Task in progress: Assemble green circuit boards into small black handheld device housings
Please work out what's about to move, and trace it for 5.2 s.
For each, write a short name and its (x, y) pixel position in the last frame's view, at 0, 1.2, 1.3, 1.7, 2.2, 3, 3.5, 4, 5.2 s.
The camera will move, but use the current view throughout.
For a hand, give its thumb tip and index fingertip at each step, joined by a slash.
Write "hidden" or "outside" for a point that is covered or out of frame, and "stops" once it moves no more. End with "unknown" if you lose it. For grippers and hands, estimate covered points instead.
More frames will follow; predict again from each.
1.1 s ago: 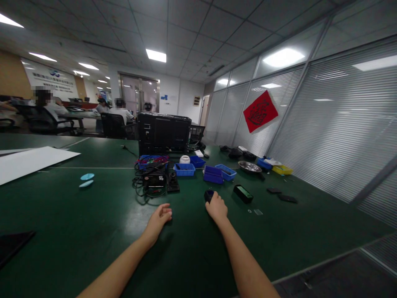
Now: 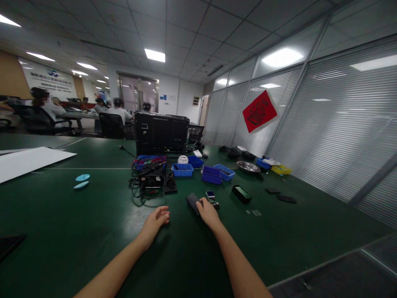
black device housing: (194, 204) (193, 211) (193, 212) (191, 213) (192, 213) (194, 215) (197, 220) (195, 216) (195, 215)
green circuit board with display: (212, 199) (212, 199) (212, 199) (210, 197) (204, 201) (204, 202) (206, 203) (201, 198) (196, 211)
left hand: (170, 213)/(169, 209) (195, 225)/(192, 205) (195, 225)/(192, 210) (193, 227)/(192, 214) (193, 227)/(191, 214) (192, 223)/(188, 204) (190, 226)/(191, 206) (188, 223)/(188, 207) (188, 222)/(188, 207)
right hand: (198, 202)/(198, 202) (205, 198)/(202, 201) (215, 194)/(213, 196) (209, 202)/(213, 199) (204, 204)/(208, 203) (204, 207)/(208, 199) (209, 208)/(209, 199) (206, 205)/(203, 195) (201, 217)/(196, 206)

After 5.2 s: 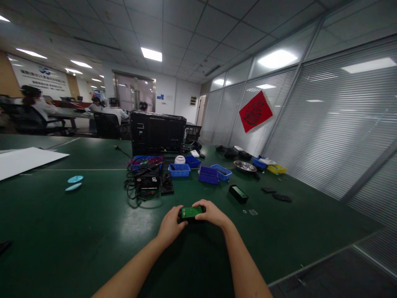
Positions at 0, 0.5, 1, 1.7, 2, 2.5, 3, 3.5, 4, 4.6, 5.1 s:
black device housing: (191, 216) (191, 214) (201, 205) (193, 207) (192, 207) (182, 205) (186, 211) (180, 210) (182, 211) (181, 214) (182, 214)
green circuit board with display: (192, 212) (192, 211) (201, 201) (188, 207) (187, 207) hidden hidden hidden hidden hidden hidden
left hand: (184, 223)/(184, 208) (181, 218)/(181, 203) (181, 218)/(182, 205) (182, 218)/(182, 205) (182, 218)/(182, 205) (171, 211)/(172, 201) (178, 210)/(177, 202) (176, 208)/(177, 202) (181, 211)/(178, 200) (181, 210)/(181, 205) (181, 211)/(182, 207)
right hand: (197, 218)/(193, 207) (195, 219)/(194, 208) (201, 201)/(206, 205) (194, 214)/(197, 200) (196, 212)/(196, 198) (179, 216)/(180, 205) (192, 203)/(189, 203) (183, 207)/(185, 205) (184, 207)/(186, 202) (186, 204)/(184, 201) (187, 204)/(186, 200)

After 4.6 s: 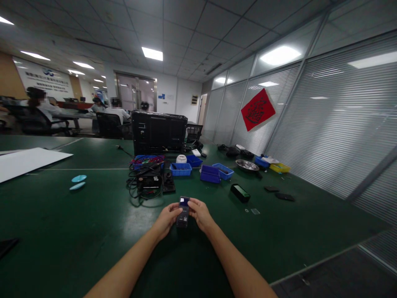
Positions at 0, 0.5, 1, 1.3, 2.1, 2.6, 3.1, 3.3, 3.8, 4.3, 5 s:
black device housing: (183, 213) (184, 213) (186, 213) (186, 213) (186, 213) (183, 212) (178, 211) (172, 212) (135, 211) (87, 212) (63, 212)
left hand: (182, 209)/(182, 204) (182, 210)/(184, 206) (184, 210)/(185, 204) (185, 210)/(184, 202) (185, 224)/(182, 202) (183, 224)/(181, 202) (177, 220)/(175, 207) (171, 220)/(169, 208) (136, 219)/(130, 209) (92, 218)/(87, 215) (74, 212)/(57, 211)
right hand: (188, 203)/(185, 199) (189, 203)/(188, 199) (190, 202)/(188, 198) (190, 202)/(189, 198) (187, 203)/(188, 207) (188, 204)/(190, 211) (193, 203)/(192, 207) (193, 204)/(192, 207) (193, 205)/(192, 208) (194, 204)/(193, 207) (194, 202)/(194, 204)

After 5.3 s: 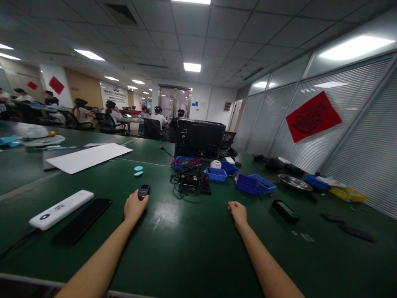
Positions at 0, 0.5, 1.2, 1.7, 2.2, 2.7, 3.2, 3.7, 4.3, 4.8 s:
black device housing: (144, 192) (169, 202) (204, 205) (209, 208) (208, 208) (210, 209) (222, 206) (229, 205) (246, 209) (251, 209)
green circuit board with display: hidden hidden hidden hidden hidden (214, 204) hidden hidden hidden (251, 212)
left hand: (147, 195)/(139, 190) (171, 206)/(165, 195) (208, 209)/(199, 201) (206, 211)/(205, 213) (206, 220)/(206, 216) stops
right hand: (229, 204)/(227, 206) (224, 204)/(222, 205) (212, 209)/(208, 210) (214, 208)/(212, 204) (210, 212)/(209, 205) (213, 215)/(215, 201) (226, 205)/(227, 207) (230, 208)/(235, 202) (249, 205)/(252, 209) (251, 208)/(256, 213)

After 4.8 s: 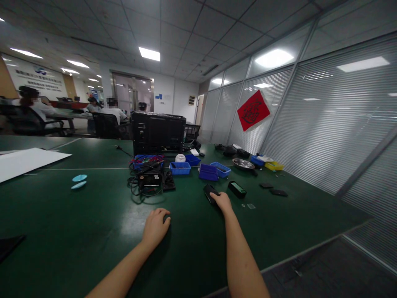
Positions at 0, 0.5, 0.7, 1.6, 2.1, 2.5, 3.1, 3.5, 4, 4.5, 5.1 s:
black device housing: (212, 194) (222, 191) (230, 185) (193, 209) (190, 208) stops
green circuit board with display: (209, 198) (217, 197) (217, 197) (217, 197) (217, 196) (212, 192) stops
left hand: (168, 218)/(170, 215) (168, 217)/(170, 215) (168, 217)/(170, 215) (183, 218)/(186, 199) (183, 215)/(181, 202) (183, 214)/(181, 202) (181, 212)/(179, 199) stops
right hand: (211, 193)/(215, 196) (223, 189)/(225, 193) (231, 185)/(230, 188) (197, 200)/(193, 202) (222, 187)/(223, 192) (212, 195)/(215, 193) (210, 199)/(210, 193) (210, 200)/(210, 192) (213, 197)/(212, 194) (211, 200)/(211, 195) (211, 195)/(213, 192)

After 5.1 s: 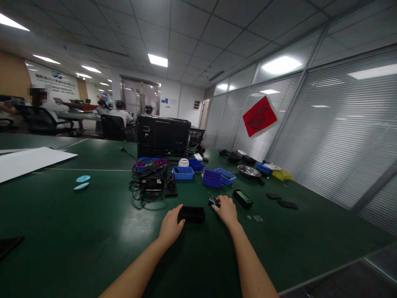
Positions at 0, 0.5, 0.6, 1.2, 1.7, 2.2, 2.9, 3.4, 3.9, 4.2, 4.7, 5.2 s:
black device housing: (192, 215) (192, 216) (192, 215) (192, 215) (193, 216) (193, 217) (193, 217) (193, 216) (193, 216) (198, 209) (204, 205) (197, 207)
green circuit board with display: (214, 203) (213, 203) (213, 204) (213, 206) (214, 200) (197, 204) (194, 210) (194, 213) (194, 213) (199, 206) (205, 201) (193, 207)
right hand: (215, 204)/(217, 200) (215, 206)/(217, 202) (215, 207)/(216, 203) (215, 211)/(216, 203) (215, 205)/(215, 197) (201, 209)/(198, 200) (197, 216)/(193, 205) (197, 220)/(193, 208) (197, 223)/(193, 208) (200, 215)/(201, 205) (207, 204)/(209, 204) (201, 214)/(201, 203)

